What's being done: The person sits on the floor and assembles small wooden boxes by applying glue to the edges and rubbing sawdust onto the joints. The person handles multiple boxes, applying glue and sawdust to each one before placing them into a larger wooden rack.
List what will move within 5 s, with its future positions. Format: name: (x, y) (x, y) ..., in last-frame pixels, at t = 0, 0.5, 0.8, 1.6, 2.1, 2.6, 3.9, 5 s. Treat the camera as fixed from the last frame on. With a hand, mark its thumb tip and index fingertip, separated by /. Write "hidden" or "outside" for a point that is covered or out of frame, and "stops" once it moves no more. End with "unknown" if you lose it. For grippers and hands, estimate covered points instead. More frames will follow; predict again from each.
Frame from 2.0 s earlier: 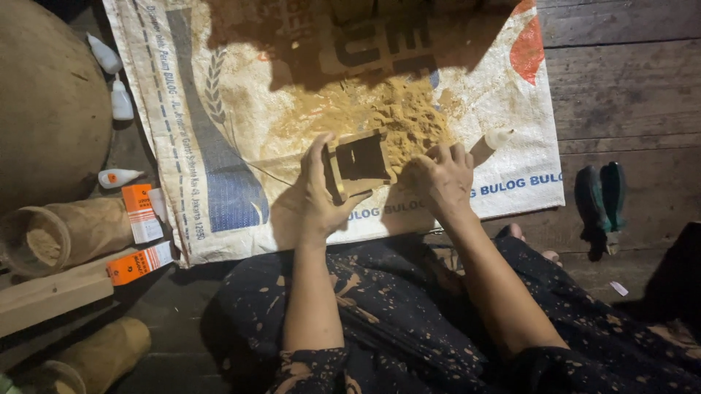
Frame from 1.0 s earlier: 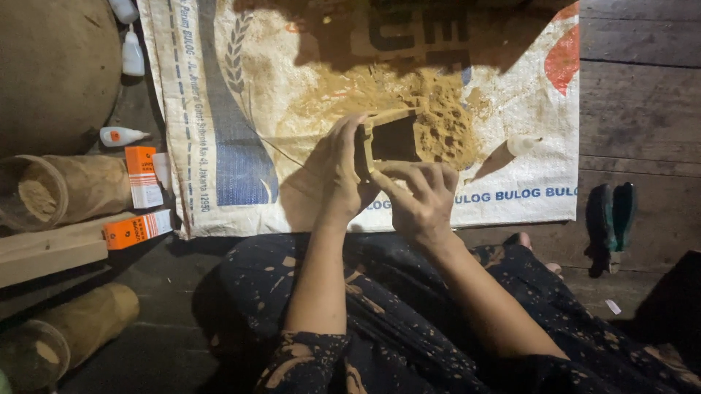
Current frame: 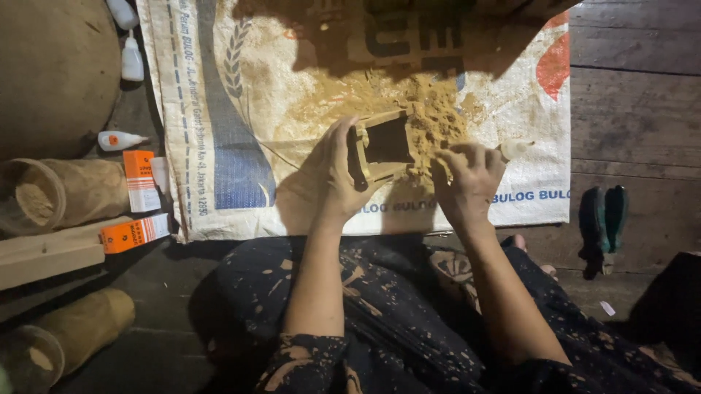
small wooden box: (381, 148) (381, 150) (378, 150) (375, 150) (370, 147) (361, 145) (357, 139) (356, 140)
white glue bottle: (515, 149) (515, 149) (515, 149) (515, 149) (515, 149) (510, 147) (423, 169) (431, 167)
left hand: (388, 177)/(356, 116) (392, 180)/(357, 118) (392, 179)/(354, 115) (388, 181)/(353, 117) (387, 176)/(346, 111) (384, 169)/(332, 109) (379, 167)/(326, 107) (378, 167)/(325, 107)
right hand: (441, 160)/(438, 158) (439, 158)/(441, 163) (432, 157)/(434, 162) (403, 165)/(411, 150) (518, 156)/(541, 153) (501, 140)/(505, 133) (429, 170)/(425, 159) (435, 170)/(433, 161)

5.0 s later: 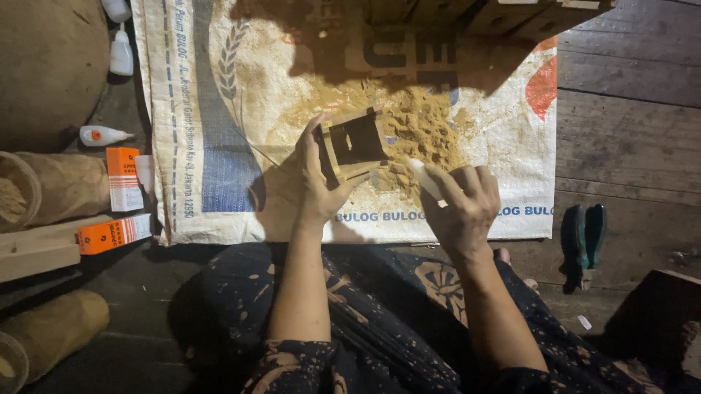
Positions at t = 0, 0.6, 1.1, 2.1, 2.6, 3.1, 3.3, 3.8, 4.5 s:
small wooden box: (352, 148) (365, 152) (370, 150) (368, 150) (360, 144) (361, 144) (360, 145) (352, 146) (288, 132)
white glue bottle: (425, 178) (424, 152) (379, 160) (386, 161) (384, 194) (376, 196) (378, 195) (480, 153) (498, 173)
left hand: (372, 176)/(322, 113) (378, 185)/(342, 118) (353, 174)/(347, 127) (355, 179)/(344, 127) (368, 178)/(330, 115) (355, 174)/(329, 117) (360, 177)/(329, 116) (372, 173)/(320, 114) (334, 155)/(274, 139)
right hand: (429, 181)/(427, 173) (426, 152)/(427, 144) (385, 159)/(384, 152) (393, 162)/(391, 153) (398, 189)/(394, 183) (388, 194)/(384, 188) (395, 191)/(389, 185) (469, 156)/(484, 153) (499, 176)/(503, 175)

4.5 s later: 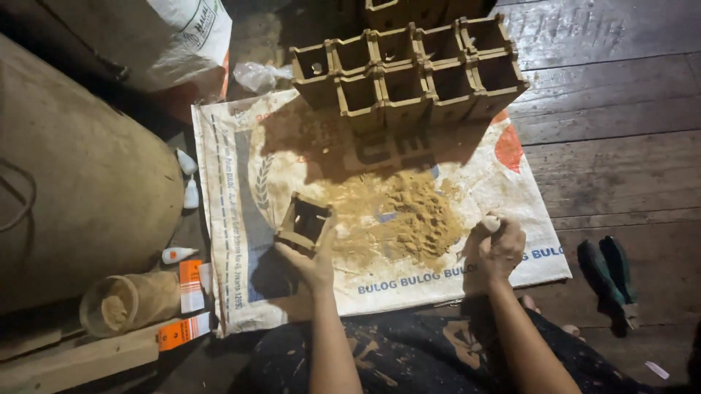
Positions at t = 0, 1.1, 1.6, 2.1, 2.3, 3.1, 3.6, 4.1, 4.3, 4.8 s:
small wooden box: (305, 224) (303, 166) (312, 146) (302, 145) (301, 134) (312, 114) (314, 108) stops
small wooden box: (313, 68) (313, 68) (313, 68) (313, 68) (313, 68) (313, 68) (309, 61) (261, 58) (236, 107) (347, 205)
white glue bottle: (492, 223) (484, 230) (485, 231) (488, 231) (486, 232) (489, 239) (488, 239) (486, 238) (490, 229) (488, 221)
left hand: (343, 235)/(295, 232) (318, 184)/(271, 182) (295, 160)/(284, 131) (319, 163)/(270, 126) (318, 158)/(261, 121) (308, 140)/(283, 107) (296, 73)/(288, 92) (244, 90)/(243, 102) (219, 144)/(222, 141) (341, 244)/(331, 218)
right hand: (497, 225)/(501, 225) (477, 226)/(500, 212) (477, 225)/(499, 212) (475, 227)/(498, 215) (475, 226)/(497, 214) (475, 228)/(493, 215) (471, 228)/(494, 212) (470, 226)/(494, 211) (477, 222)/(503, 206) (459, 225)/(482, 205)

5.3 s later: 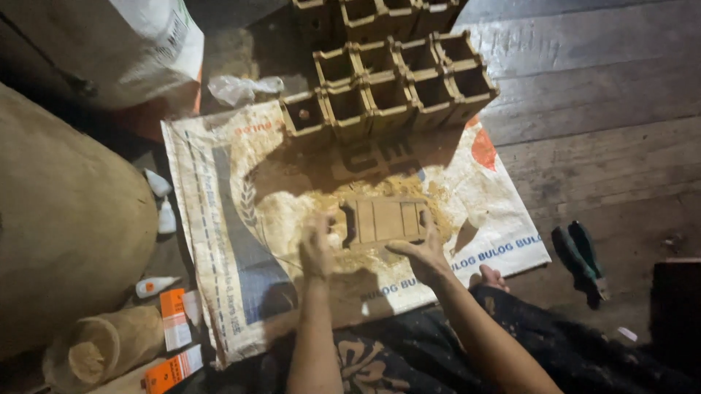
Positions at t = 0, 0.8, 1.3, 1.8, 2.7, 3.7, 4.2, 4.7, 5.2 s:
small wooden box: (384, 221) (272, 214) (334, 219) (355, 224) (358, 228) (353, 229) (358, 228) stops
left hand: (325, 224)/(335, 229) (256, 219)/(259, 223) (335, 231)/(325, 248) (355, 240)/(347, 246) (355, 243)/(345, 249) (360, 243)/(351, 248) (354, 242)/(342, 244) (362, 239)/(354, 241) (356, 243)/(346, 241)
right hand: (392, 248)/(415, 209) (311, 265)/(312, 229) (402, 223)/(404, 209) (395, 217)/(395, 212) (403, 220)/(401, 209) (374, 217)/(380, 206) (405, 215)/(405, 209) (373, 221)/(378, 215) (397, 207)/(396, 200)

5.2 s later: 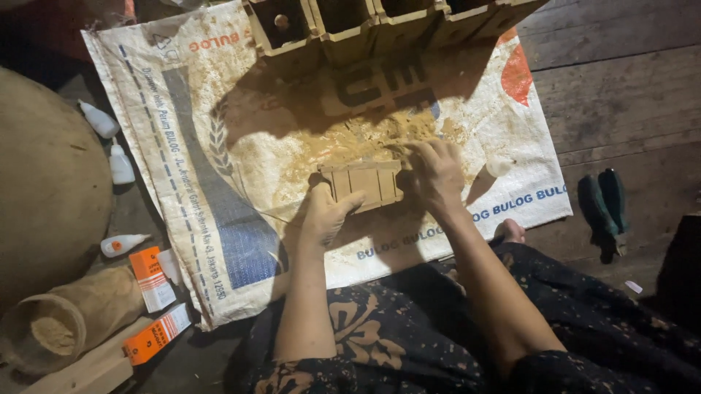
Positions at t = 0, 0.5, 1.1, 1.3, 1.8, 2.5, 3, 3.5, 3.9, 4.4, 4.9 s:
left hand: (357, 202)/(345, 197) (370, 205)/(359, 195) (373, 203)/(361, 199) (373, 204)/(363, 198) (378, 198)/(364, 195) (372, 205)/(361, 198) (380, 202)/(369, 194) (373, 201)/(364, 203) (372, 199)/(364, 200) (375, 202)/(364, 199) (381, 199)/(368, 196)
right hand: (407, 157)/(406, 149) (400, 170)/(402, 165) (379, 168)/(379, 158) (374, 172)/(377, 157) (380, 155)/(383, 146) (364, 158)/(369, 147) (426, 166)/(433, 166) (382, 162)/(386, 161) (358, 197)/(354, 167) (359, 201)/(348, 178) (382, 181)/(379, 172)

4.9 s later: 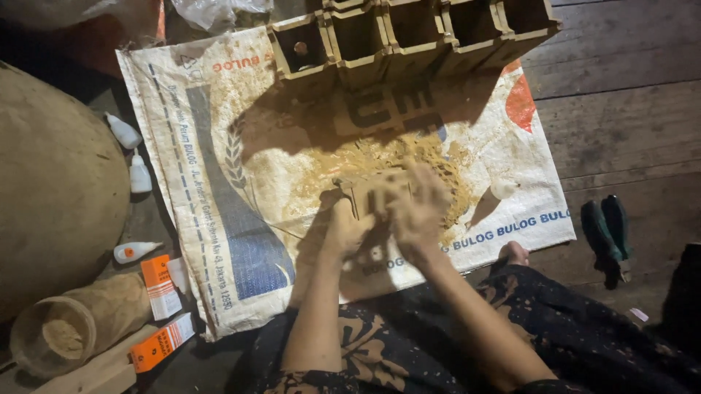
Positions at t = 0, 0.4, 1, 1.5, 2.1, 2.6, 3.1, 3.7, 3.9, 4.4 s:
left hand: (388, 216)/(375, 213) (399, 213)/(383, 217) (363, 226)/(360, 225) (392, 211)/(379, 212) (336, 194)/(359, 224) (342, 190)/(364, 221) (361, 203)/(355, 209) (350, 208)/(358, 224) (347, 202)/(361, 220) (349, 207)/(341, 211)
right hand: (390, 199)/(388, 190) (430, 190)/(435, 195) (367, 179)/(370, 172) (431, 164)/(426, 158) (433, 181)/(437, 184) (350, 217)/(351, 190) (355, 218)/(357, 187) (371, 180)/(375, 167) (365, 192)/(368, 170) (412, 155)/(411, 149)

